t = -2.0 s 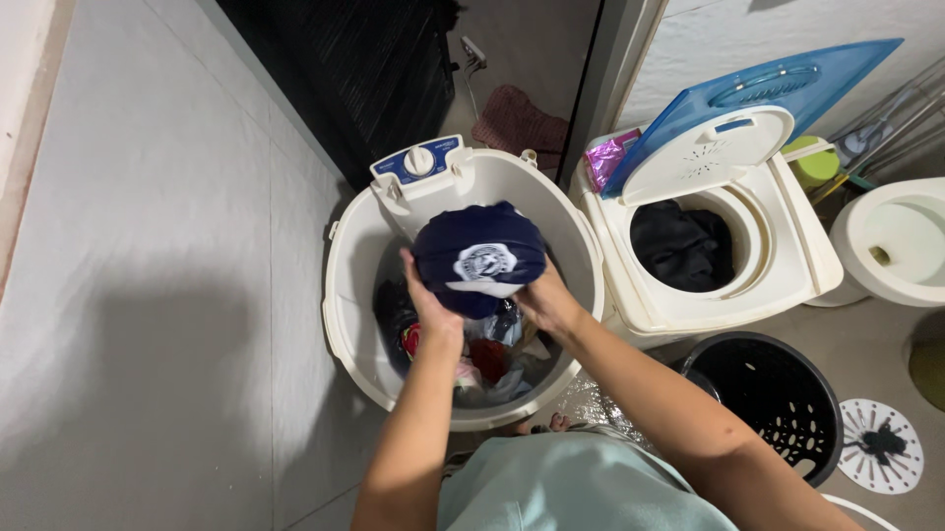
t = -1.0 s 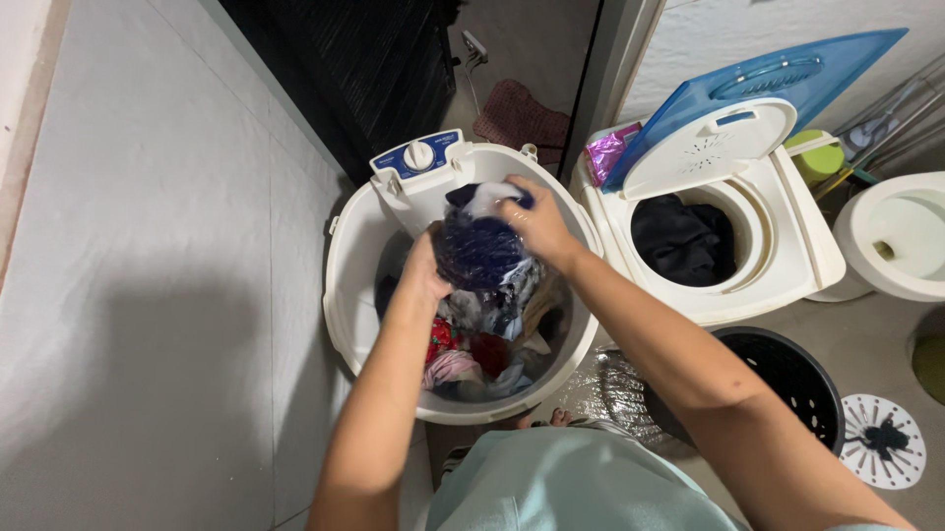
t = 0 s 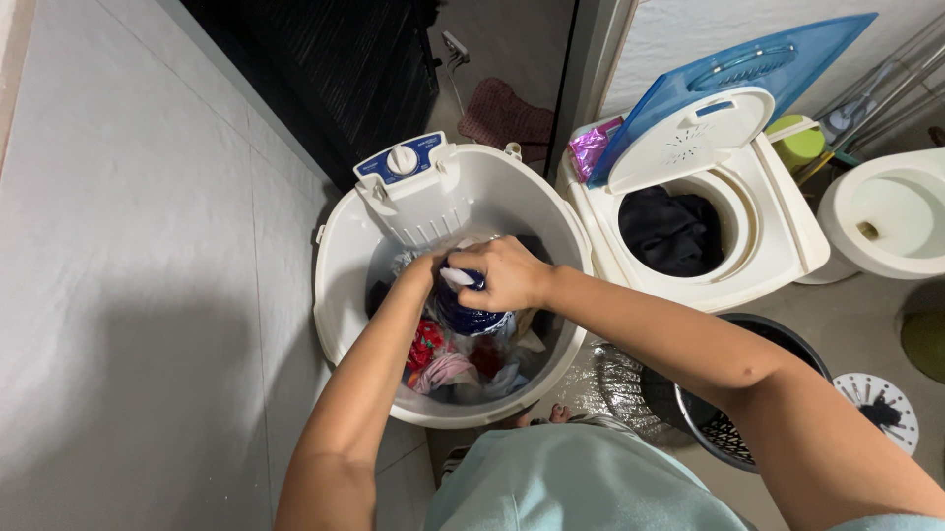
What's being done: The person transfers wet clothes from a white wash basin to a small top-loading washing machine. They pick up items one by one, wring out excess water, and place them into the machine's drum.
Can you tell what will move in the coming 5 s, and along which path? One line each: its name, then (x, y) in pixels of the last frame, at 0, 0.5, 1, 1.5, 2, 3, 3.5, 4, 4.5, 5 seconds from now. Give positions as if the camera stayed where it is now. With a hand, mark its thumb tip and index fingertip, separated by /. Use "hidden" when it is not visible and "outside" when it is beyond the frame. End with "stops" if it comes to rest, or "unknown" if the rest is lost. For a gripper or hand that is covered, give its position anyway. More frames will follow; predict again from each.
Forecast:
navy shirt with white stripes and logo: (470, 295) (497, 232) (630, 188) (707, 218) (754, 181) (836, 180) (740, 190) (731, 218) (741, 199) (718, 237)
left hand: (464, 244)/(470, 247) (468, 204)/(470, 202) (593, 146)/(584, 123) (719, 13)/(706, 34) outside/(621, 6) (776, 169)/(753, 140) (816, 80)/(809, 65) (836, 90)/(825, 69) (693, 198)/(670, 185) (737, 146)/(740, 143)
right hand: (465, 294)/(454, 270) (539, 201)/(532, 186) (711, 147)/(702, 135) (909, 155)/(902, 141) outside outside (919, 133)/(917, 98) (751, 202)/(789, 142) outside (778, 222)/(784, 163)

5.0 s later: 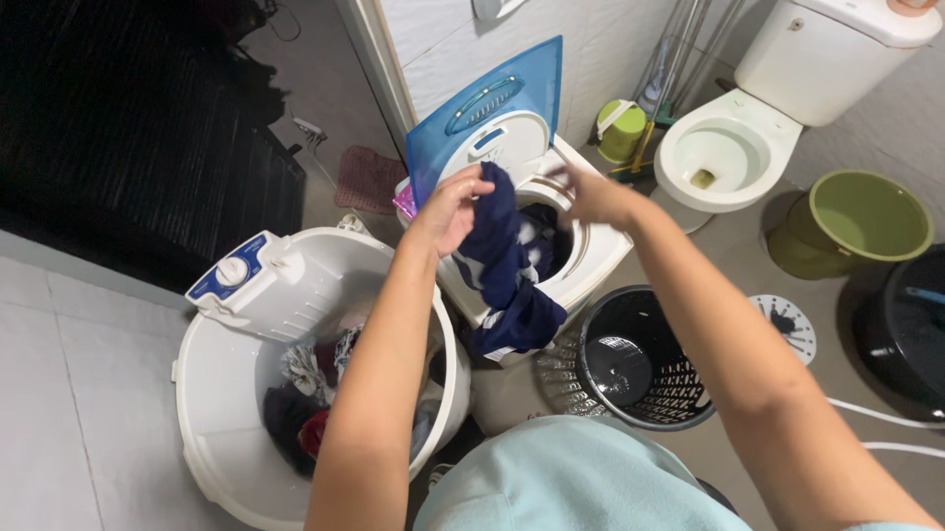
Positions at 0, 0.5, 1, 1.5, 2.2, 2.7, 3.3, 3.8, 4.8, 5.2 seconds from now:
navy shirt with white stripes and logo: (505, 258) (516, 242) (527, 207) (523, 194) (522, 201) (548, 205) (509, 217) (521, 196) (509, 240) (509, 240)
left hand: (483, 185)/(493, 177) (494, 221)/(475, 163) (468, 134)/(483, 126) (491, 201)/(474, 146) (523, 141)/(522, 109) (555, 231)/(512, 212) (482, 131)/(497, 131) (466, 157)/(456, 135) (412, 298)/(417, 288) (351, 381)/(348, 372)
right hand: (559, 224)/(549, 173) (570, 155)/(565, 158) (568, 109)/(576, 84) (629, 110)/(637, 120) (566, 208)/(564, 170) (554, 145)/(569, 155) (541, 260)/(538, 210) (595, 106)/(588, 111) (503, 274)/(493, 266) (429, 327)/(423, 326)

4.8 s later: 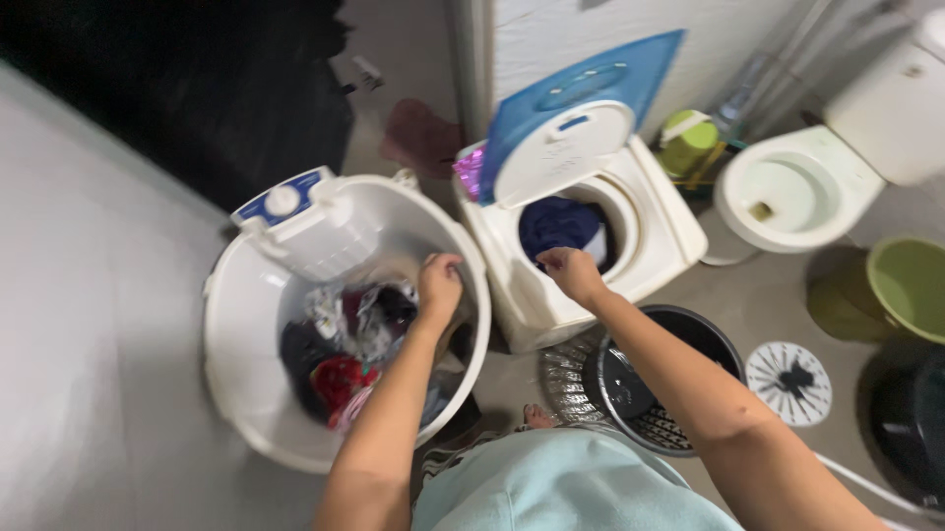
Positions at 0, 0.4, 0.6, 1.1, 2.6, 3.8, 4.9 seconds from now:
black garment: (396, 307) (396, 307) (396, 307) (389, 308) (337, 250) (329, 302) (371, 266)
left hand: (449, 271)/(455, 262) (364, 339)/(362, 331) (369, 346)/(367, 333) (390, 331)/(394, 310) (400, 312)/(391, 291) (255, 278)/(263, 294) (370, 297)/(356, 294)
right hand: (549, 267)/(539, 257) (461, 304)/(455, 302) (455, 327)/(448, 321) (455, 331)/(450, 327) (348, 216)/(342, 217) (418, 201)/(417, 188) (358, 203)/(364, 166)

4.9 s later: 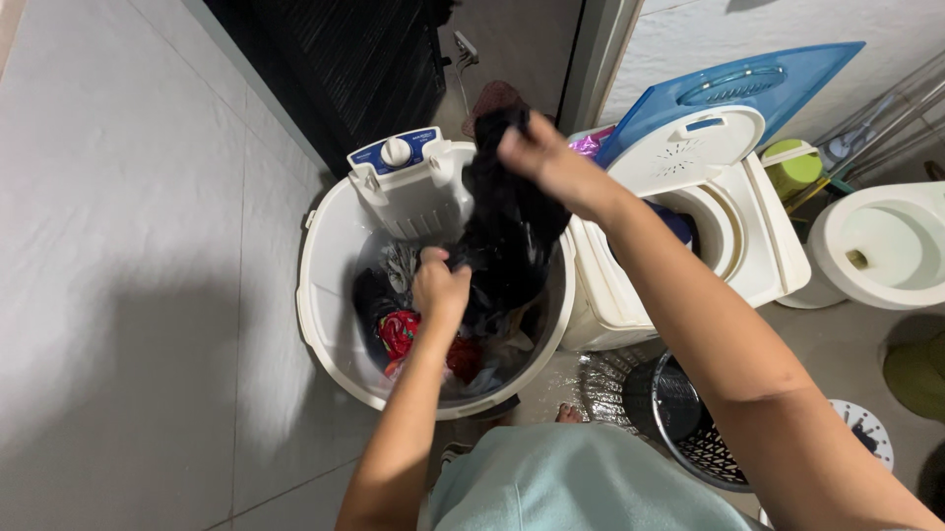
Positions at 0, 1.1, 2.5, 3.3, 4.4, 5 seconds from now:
black garment: (509, 221) (499, 161) (458, 241) (470, 247) (465, 304) (540, 220)
left hand: (459, 265)/(446, 259) (418, 219)/(417, 214) (398, 242)/(444, 224) (425, 212)/(438, 221) (476, 244)/(478, 259) (504, 166)/(511, 166)
right hand: (502, 156)/(506, 124) (556, 98)/(539, 73) (481, 228)/(481, 208) (512, 199)/(472, 217) (448, 310)/(445, 284) (600, 219)/(587, 212)

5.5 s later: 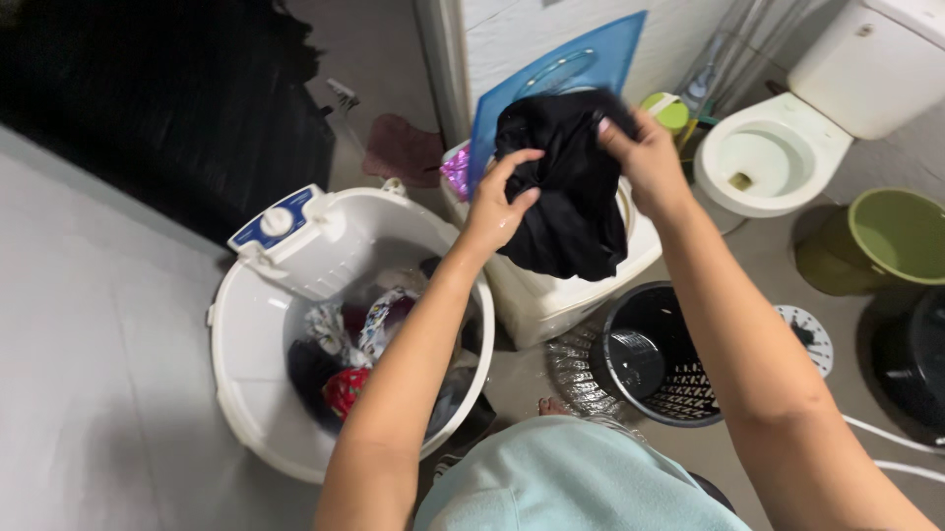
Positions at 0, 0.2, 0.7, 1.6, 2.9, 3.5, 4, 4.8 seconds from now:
black garment: (565, 184) (595, 177) (609, 177) (600, 204) (597, 159) (585, 191) (561, 223) (561, 223)
left hand: (535, 191)/(538, 156) (549, 186)/(563, 139) (535, 187)/(562, 129) (624, 144)/(615, 106) (538, 188)/(521, 157) (557, 122)/(552, 101) (534, 215)/(540, 209) (359, 346)/(360, 344)
right hand: (601, 127)/(598, 114) (660, 80)/(663, 74) (728, 93)/(738, 71) (634, 147)/(625, 138) (654, 57)/(654, 44) (638, 131)/(645, 118) (606, 203)/(605, 182) (479, 266)/(466, 259)

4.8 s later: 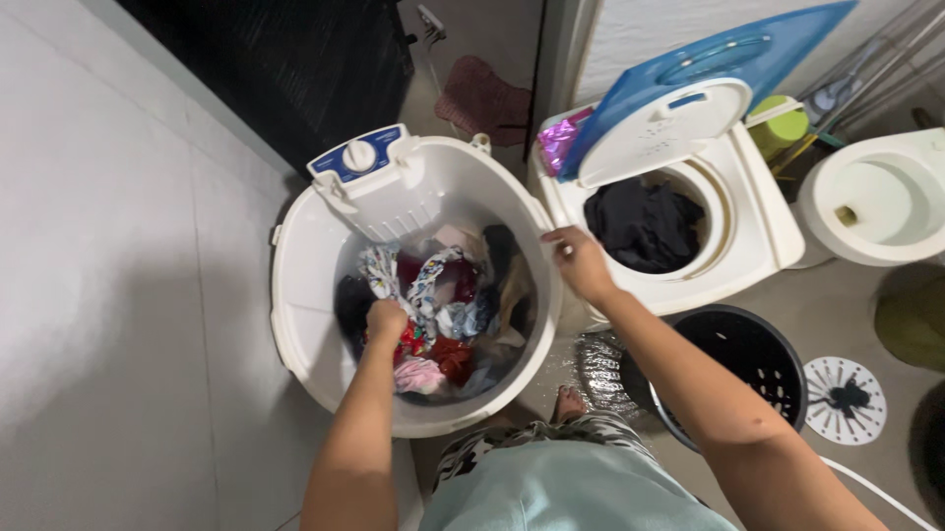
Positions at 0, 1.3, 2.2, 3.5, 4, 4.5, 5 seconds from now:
white floral patterned garment: (427, 289) (456, 272) (442, 260) (465, 274) (488, 276) (474, 258) (479, 277)
left hand: (402, 303)/(402, 301) (453, 223)/(459, 228) (448, 294)/(437, 276) (409, 258)/(398, 241) (463, 254)/(465, 249) (400, 208)/(391, 207) (472, 192)/(438, 145)
right hand: (559, 253)/(546, 242) (445, 319)/(461, 277) (425, 192)/(418, 203) (493, 213)/(493, 198) (489, 206)/(495, 205) (580, 215)/(560, 180) (462, 211)/(452, 175)

